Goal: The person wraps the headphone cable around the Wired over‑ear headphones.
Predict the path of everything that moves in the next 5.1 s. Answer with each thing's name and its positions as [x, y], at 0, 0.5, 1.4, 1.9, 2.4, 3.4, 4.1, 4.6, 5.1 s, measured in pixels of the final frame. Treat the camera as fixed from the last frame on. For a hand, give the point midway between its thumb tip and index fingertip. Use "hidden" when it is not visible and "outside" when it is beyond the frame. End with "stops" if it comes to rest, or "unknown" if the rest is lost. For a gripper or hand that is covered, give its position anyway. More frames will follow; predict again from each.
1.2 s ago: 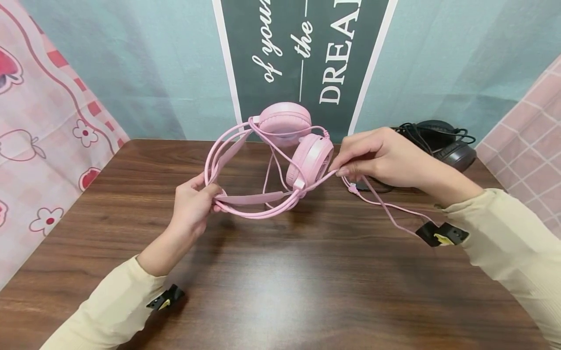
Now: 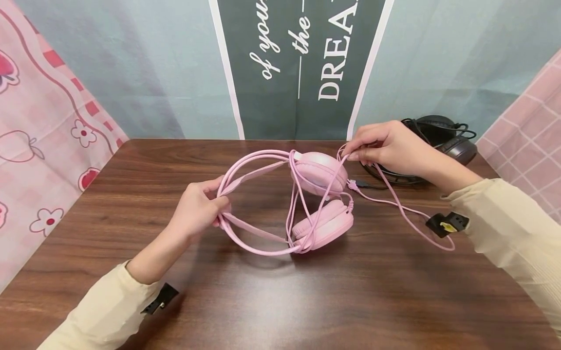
pink wired over-ear headphones: [294, 201] [294, 205] [294, 207] [294, 207] [296, 210] [299, 209] [304, 214] [308, 215] [311, 219]
left hand: [232, 192] [234, 193] [233, 195] [233, 194] [236, 197] [240, 200] [244, 201] [249, 200] [251, 202]
right hand: [355, 155] [356, 164] [360, 166] [368, 165] [359, 154] [347, 143] [351, 141] [335, 143] [335, 149]

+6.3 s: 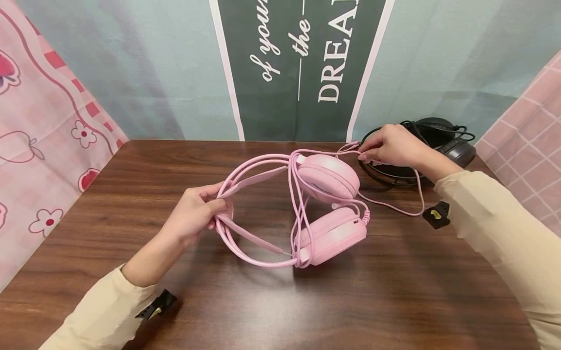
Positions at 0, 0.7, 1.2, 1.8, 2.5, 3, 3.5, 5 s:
pink wired over-ear headphones: [298, 207] [272, 162] [251, 140] [247, 137] [246, 131] [244, 129] [242, 127] [259, 154]
left hand: [233, 195] [212, 189] [202, 184] [197, 184] [202, 187] [207, 184] [207, 184] [219, 189]
right hand: [367, 157] [377, 158] [376, 167] [375, 164] [362, 180] [348, 193] [354, 197] [343, 186]

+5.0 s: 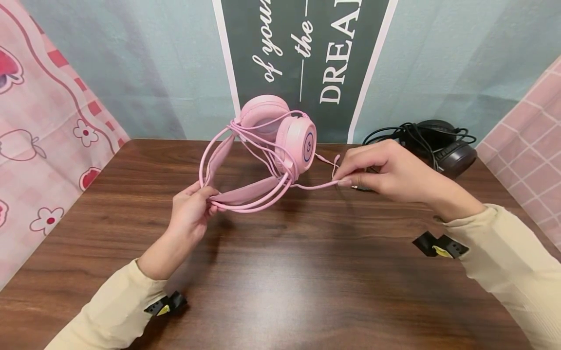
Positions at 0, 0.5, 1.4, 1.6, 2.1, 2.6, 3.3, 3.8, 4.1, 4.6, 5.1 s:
pink wired over-ear headphones: [261, 154] [272, 162] [289, 185] [294, 193] [304, 208] [312, 225] [313, 226] [319, 230] [325, 233] [330, 233] [329, 229]
left hand: [221, 188] [226, 187] [234, 191] [235, 196] [244, 207] [249, 212] [249, 212] [256, 215] [262, 215] [263, 213] [258, 212]
right hand: [346, 185] [330, 169] [335, 182] [342, 179] [360, 164] [366, 155] [364, 146] [353, 147] [346, 147] [347, 155] [360, 160]

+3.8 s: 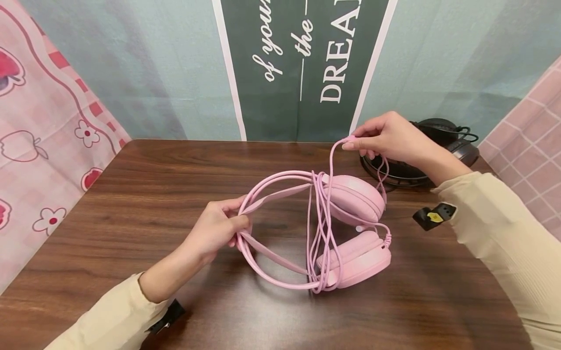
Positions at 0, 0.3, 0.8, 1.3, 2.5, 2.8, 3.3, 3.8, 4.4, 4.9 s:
pink wired over-ear headphones: [320, 229] [326, 232] [331, 233] [330, 229] [306, 178] [299, 172] [281, 168] [271, 169] stops
left hand: [256, 215] [262, 215] [264, 213] [258, 211] [241, 197] [243, 195] [233, 184] [227, 178] [231, 178] [232, 181]
right hand: [354, 146] [347, 146] [348, 154] [361, 159] [370, 191] [357, 204] [368, 192] [369, 180] [379, 159] [381, 157]

